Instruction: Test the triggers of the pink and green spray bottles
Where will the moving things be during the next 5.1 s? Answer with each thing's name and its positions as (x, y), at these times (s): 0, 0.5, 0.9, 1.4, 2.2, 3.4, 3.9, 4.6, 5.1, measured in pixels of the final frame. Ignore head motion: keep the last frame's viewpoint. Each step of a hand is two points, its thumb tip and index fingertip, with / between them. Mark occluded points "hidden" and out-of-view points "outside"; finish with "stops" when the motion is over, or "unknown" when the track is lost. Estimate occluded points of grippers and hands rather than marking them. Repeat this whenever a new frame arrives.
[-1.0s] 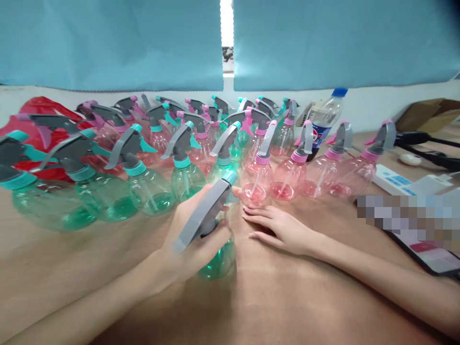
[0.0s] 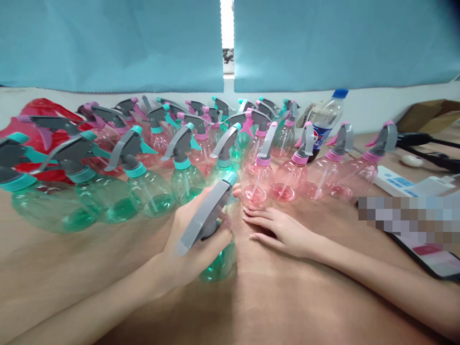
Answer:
left hand: (230, 219)/(237, 204) (230, 219)/(237, 202) (227, 218)/(233, 207) (225, 219)/(233, 206) (230, 219)/(238, 198) (228, 219)/(235, 197) (229, 220)/(235, 198) (224, 225)/(230, 208) (223, 229)/(228, 219)

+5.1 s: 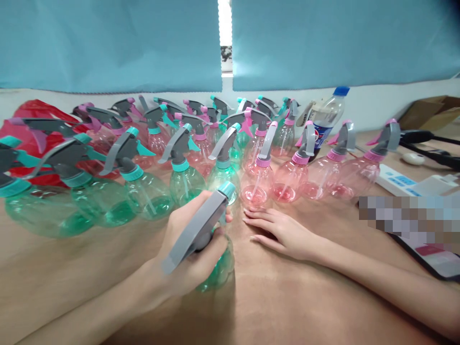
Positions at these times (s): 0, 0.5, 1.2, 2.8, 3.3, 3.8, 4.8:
left hand: (223, 234)/(228, 223) (224, 231)/(231, 211) (223, 226)/(234, 207) (223, 234)/(229, 220) unknown

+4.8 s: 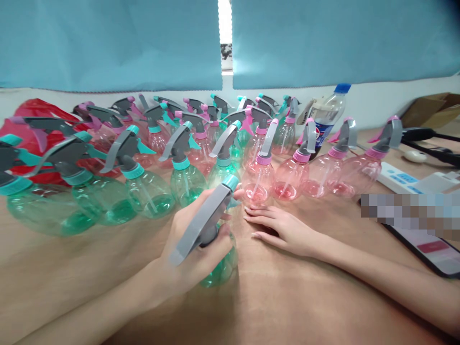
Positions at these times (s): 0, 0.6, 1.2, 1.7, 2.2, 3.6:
green spray bottle with grey and teal trigger: (216, 241) (216, 241) (216, 241) (213, 241) (214, 237) (211, 257)
left hand: (230, 224)/(241, 195) (229, 224)/(240, 194) (228, 229)/(234, 209) (225, 231)/(229, 220) (235, 223)/(239, 197) (236, 271)/(224, 187)
right hand: (255, 238)/(243, 220) (255, 237)/(243, 220) (255, 238)/(243, 220) (255, 238)/(243, 220) (256, 238)/(242, 220) (246, 251)/(238, 229)

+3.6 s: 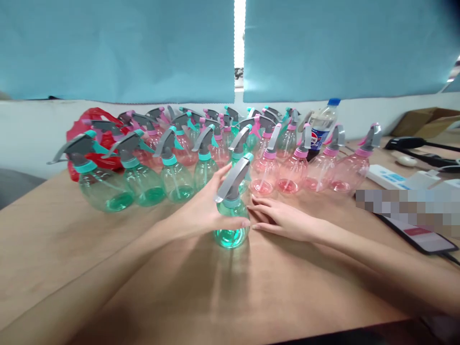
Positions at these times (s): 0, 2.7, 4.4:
green spray bottle with grey and teal trigger: (231, 213) (68, 196) (68, 196)
green spray bottle with grey and teal trigger: (98, 177) (66, 213) (234, 193)
right hand: (255, 227)/(247, 212) (53, 220)/(76, 196) (253, 229)/(245, 210)

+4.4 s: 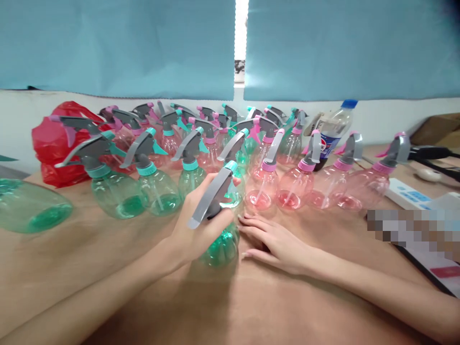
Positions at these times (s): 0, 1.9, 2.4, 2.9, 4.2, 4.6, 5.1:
left hand: (227, 210)/(237, 188) (229, 212)/(231, 200) (228, 212)/(231, 204) (233, 208)/(240, 185) (231, 209)/(234, 197) (228, 208)/(232, 200) (231, 206)/(236, 187)

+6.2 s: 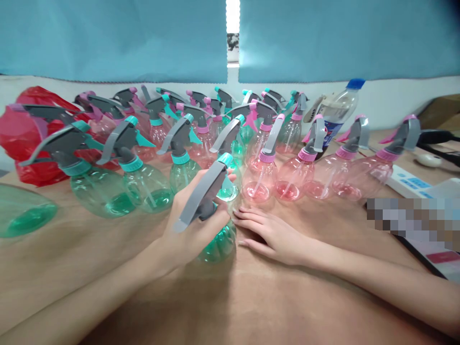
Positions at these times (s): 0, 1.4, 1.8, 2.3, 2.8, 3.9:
left hand: (225, 204)/(234, 181) (224, 208)/(225, 198) (224, 203)/(232, 179) (224, 201)/(231, 178) (225, 200)/(231, 177) (221, 202)/(227, 193)

